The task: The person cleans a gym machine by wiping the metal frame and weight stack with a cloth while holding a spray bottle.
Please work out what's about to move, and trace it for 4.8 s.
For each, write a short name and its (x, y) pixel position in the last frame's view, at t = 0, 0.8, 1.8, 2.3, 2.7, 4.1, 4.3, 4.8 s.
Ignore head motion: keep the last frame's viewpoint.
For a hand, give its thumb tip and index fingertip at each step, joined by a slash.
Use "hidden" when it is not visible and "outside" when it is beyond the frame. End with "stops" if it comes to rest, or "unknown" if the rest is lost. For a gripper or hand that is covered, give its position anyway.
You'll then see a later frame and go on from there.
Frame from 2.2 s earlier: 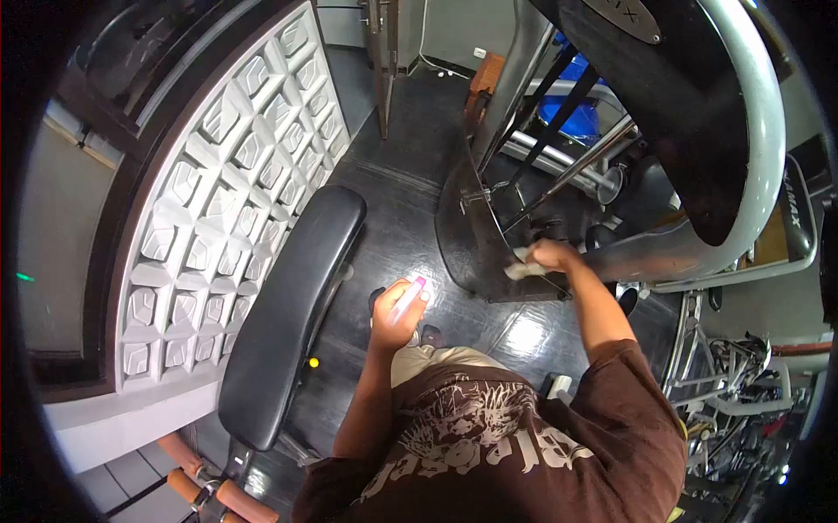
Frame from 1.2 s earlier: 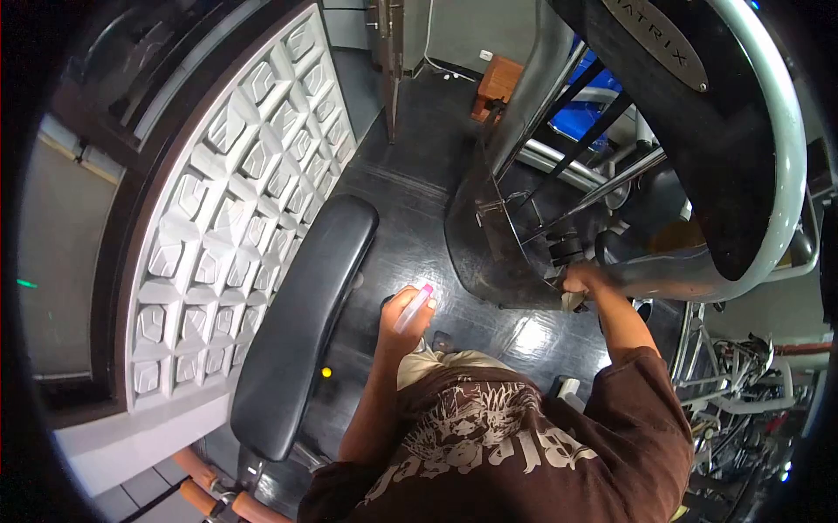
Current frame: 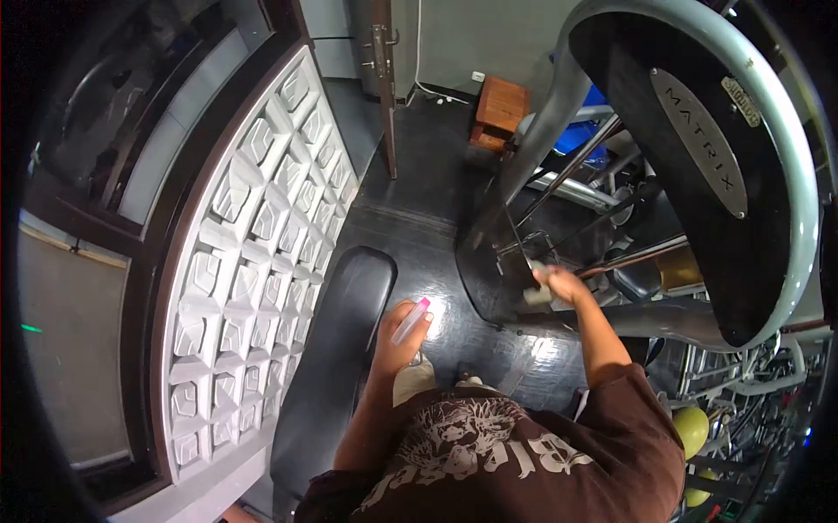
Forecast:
spray bottle with pink nozzle: (410, 323) (385, 312) (369, 293) (352, 292) (343, 301) (392, 344) (434, 357) (501, 391)
beige cleaning cloth: (540, 286) (508, 213) (477, 177) (518, 280) (485, 184) hidden (597, 351) (539, 324)
left hand: (428, 317)/(424, 323) (401, 307)/(395, 313) (385, 289)/(384, 291) (368, 285)/(366, 290) (356, 292)/(356, 296) (406, 336)/(405, 339) (450, 350)/(448, 353) (519, 384)/(515, 385)
right hand: (533, 275)/(537, 277) (514, 195)/(506, 202) (488, 189)/(486, 174) (521, 289)/(523, 282) (488, 198)/(491, 195) (572, 363)/(574, 360) (594, 353)/(596, 351) (548, 318)/(537, 311)

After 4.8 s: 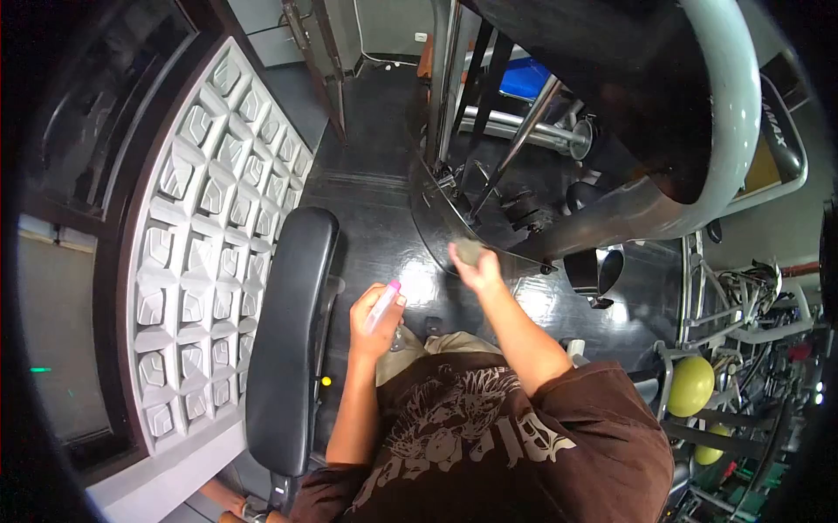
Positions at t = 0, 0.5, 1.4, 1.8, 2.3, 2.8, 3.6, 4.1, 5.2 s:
spray bottle with pink nozzle: (382, 307) (386, 305) (425, 307) (427, 301) (428, 294) (428, 295) (404, 275) (320, 239) (260, 218)
beige cleaning cloth: (467, 251) (539, 283) (520, 278) (495, 266) (518, 287) (506, 278) (497, 272) (471, 256) (443, 220)
left hand: (403, 298)/(402, 301) (408, 297)/(405, 300) (448, 299)/(444, 302) (449, 292)/(446, 295) (448, 292)/(446, 291) (448, 293)/(444, 295) (425, 273)/(423, 272) (339, 236)/(338, 238) (273, 212)/(277, 217)
right hand: (477, 243)/(463, 236) (551, 278)/(541, 268) (533, 275)/(534, 267) (506, 263)/(503, 255) (523, 285)/(524, 277) (515, 275)/(511, 267) (506, 270)/(513, 258) (486, 256)/(488, 251) (457, 216)/(452, 208)

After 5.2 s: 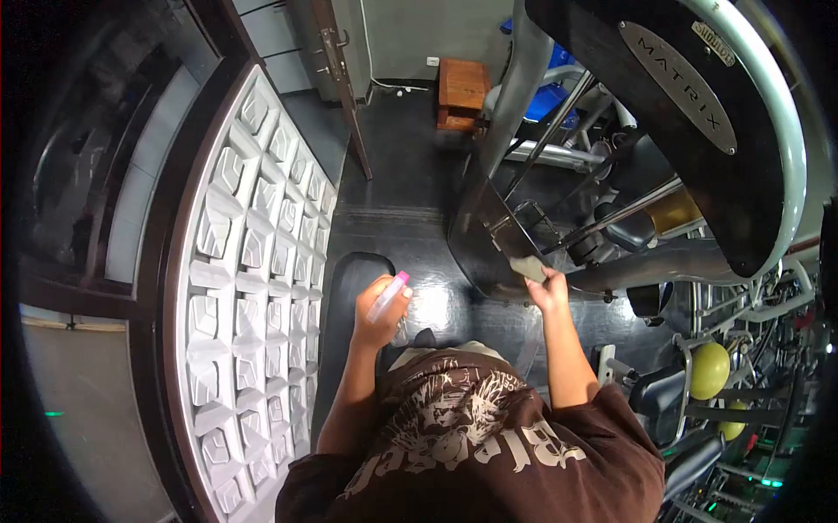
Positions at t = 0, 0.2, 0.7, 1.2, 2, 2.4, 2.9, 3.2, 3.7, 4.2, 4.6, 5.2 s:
spray bottle with pink nozzle: (388, 298) (398, 288) (405, 265) (422, 222) (398, 150) (413, 140) (416, 140) (414, 152) (394, 166) (366, 184) (383, 156) (380, 88)
beige cleaning cloth: (529, 268) (552, 265) (529, 295) (517, 249) (508, 254) (496, 241) (478, 202) (487, 134) (481, 168) (476, 127) (469, 163) (477, 142)
left hand: (407, 292)/(407, 295) (418, 282)/(416, 288) (419, 264)/(421, 261) (440, 216)/(437, 220) (414, 147)/(413, 150) (427, 140)/(426, 141) (430, 137)/(431, 141) (428, 147)/(429, 153) (409, 160)/(407, 163) (378, 174)/(377, 181) (397, 149)/(397, 152) (395, 83)/(395, 87)
right hand: (543, 265)/(534, 256) (565, 270)/(559, 252) (538, 293)/(536, 285) (536, 252)/(526, 242) (518, 252)/(517, 247) (507, 239)/(500, 232) (490, 202)/(486, 199) (489, 145)/(492, 123) (469, 205)/(475, 202) (466, 154)/(465, 147) (458, 189)/(459, 189) (456, 162)/(463, 162)

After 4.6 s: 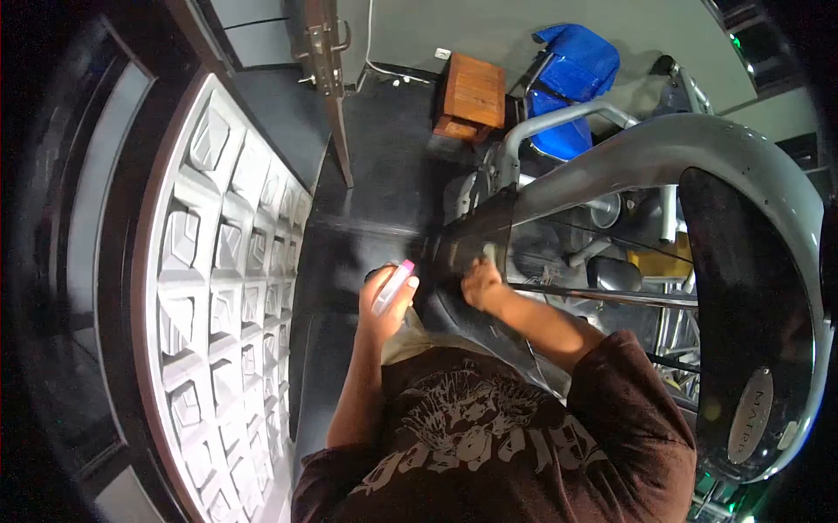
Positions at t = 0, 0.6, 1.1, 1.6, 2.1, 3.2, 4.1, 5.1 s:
spray bottle with pink nozzle: (393, 288) (398, 184) (523, 91) (676, 61) (594, 41) (437, 31) (422, 41) (428, 56)
beige cleaning cloth: (487, 255) (499, 221) (496, 207) (788, 410) hidden (687, 110) hidden (776, 126)
left hand: (413, 281)/(412, 282) (424, 183)/(423, 183) (559, 111)/(559, 98) (719, 102)/(716, 89) (642, 74)/(635, 72) (468, 35)/(468, 42) (453, 43)/(453, 52) (456, 62)/(457, 70)
right hand: (470, 290)/(468, 282) (471, 249)/(478, 244) (502, 209)/(506, 178) unknown

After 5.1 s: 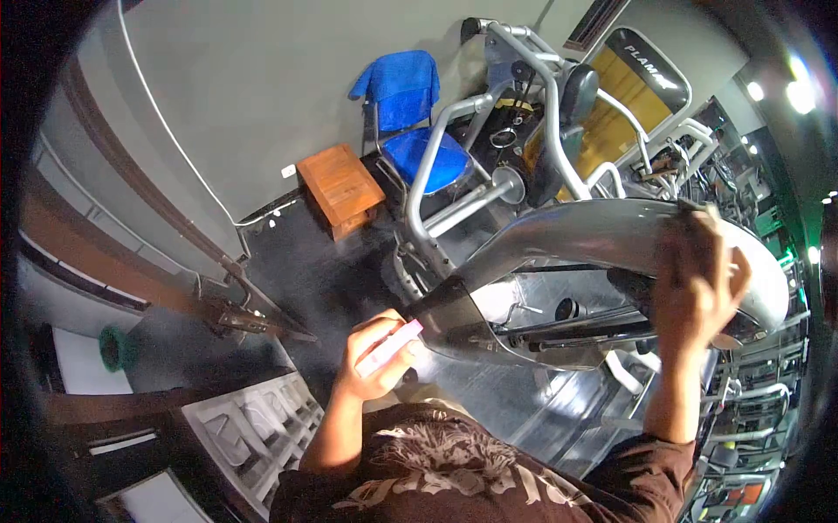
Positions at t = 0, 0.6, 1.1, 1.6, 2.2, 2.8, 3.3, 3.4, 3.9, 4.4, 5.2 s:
spray bottle with pink nozzle: (389, 349) (339, 308) (327, 298) (333, 296) (345, 296) (355, 287) (355, 291) (352, 288) (387, 295) (393, 285) (443, 236)
beige cleaning cloth: (689, 225) (724, 212) (601, 208) (552, 219) (624, 222) (693, 228) (586, 214) (699, 215) (631, 253) (650, 252) (609, 256)
left hand: (416, 342)/(415, 338) (363, 309)/(365, 305) (350, 301)/(352, 299) (356, 301)/(359, 297) (367, 302)/(368, 299) (379, 293)/(380, 290) (379, 298)/(380, 295) (377, 296)/(376, 294) (413, 305)/(410, 300) (420, 297)/(420, 291) (473, 250)/(469, 243)
right hand: (675, 245)/(679, 223) (721, 221)/(728, 214) (598, 231)/(601, 218) (537, 244)/(538, 228) (607, 240)/(610, 225) (678, 231)/(688, 239) (572, 251)/(575, 228) (683, 225)/(694, 197) (628, 274)/(622, 262) (633, 270)/(637, 256) (606, 274)/(607, 257)

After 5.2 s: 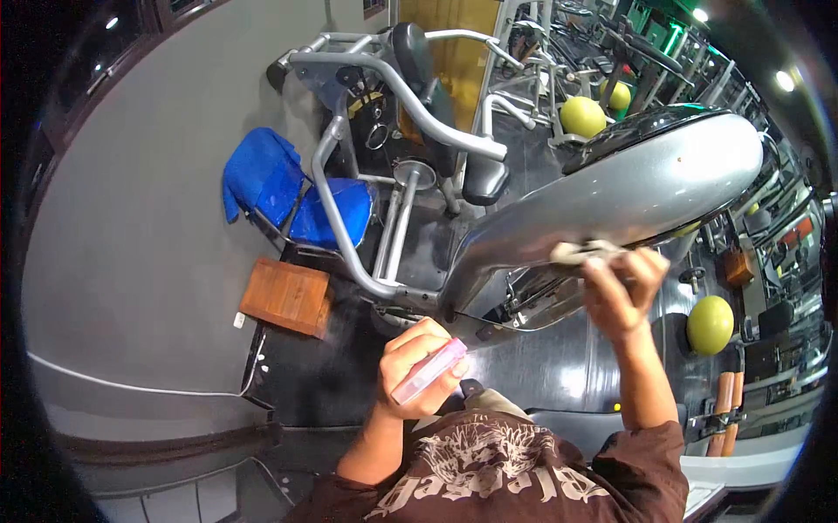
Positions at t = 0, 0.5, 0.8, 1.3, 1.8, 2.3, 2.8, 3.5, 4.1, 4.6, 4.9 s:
spray bottle with pink nozzle: (428, 371) (442, 339) (431, 340) (421, 336) (407, 347) (398, 359) (427, 377) (439, 386) (496, 341) (456, 290) (378, 302)
beige cleaning cloth: (585, 254) (574, 249) (704, 214) (637, 229) (657, 218) (584, 223) (583, 236) (556, 266) (643, 220) (556, 229) (501, 245)
left hand: (464, 363)/(453, 354) (477, 331)/(468, 323) (467, 331)/(458, 324) (456, 326)/(450, 319) (439, 339)/(433, 333) (431, 350)/(426, 345) (464, 371)/(459, 361) (478, 375)/(468, 368) (537, 323)/(519, 318) (499, 281)/(487, 274) (418, 296)/(412, 291)
right hand: (591, 267)/(587, 265) (586, 264)/(578, 254) (702, 220)/(728, 206) (633, 237)/(647, 219) (635, 227)/(670, 210) (583, 252)/(587, 223) (581, 256)/(581, 245) (570, 276)/(561, 271) (642, 239)/(655, 219) (564, 258)/(563, 244) (510, 289)/(502, 266)

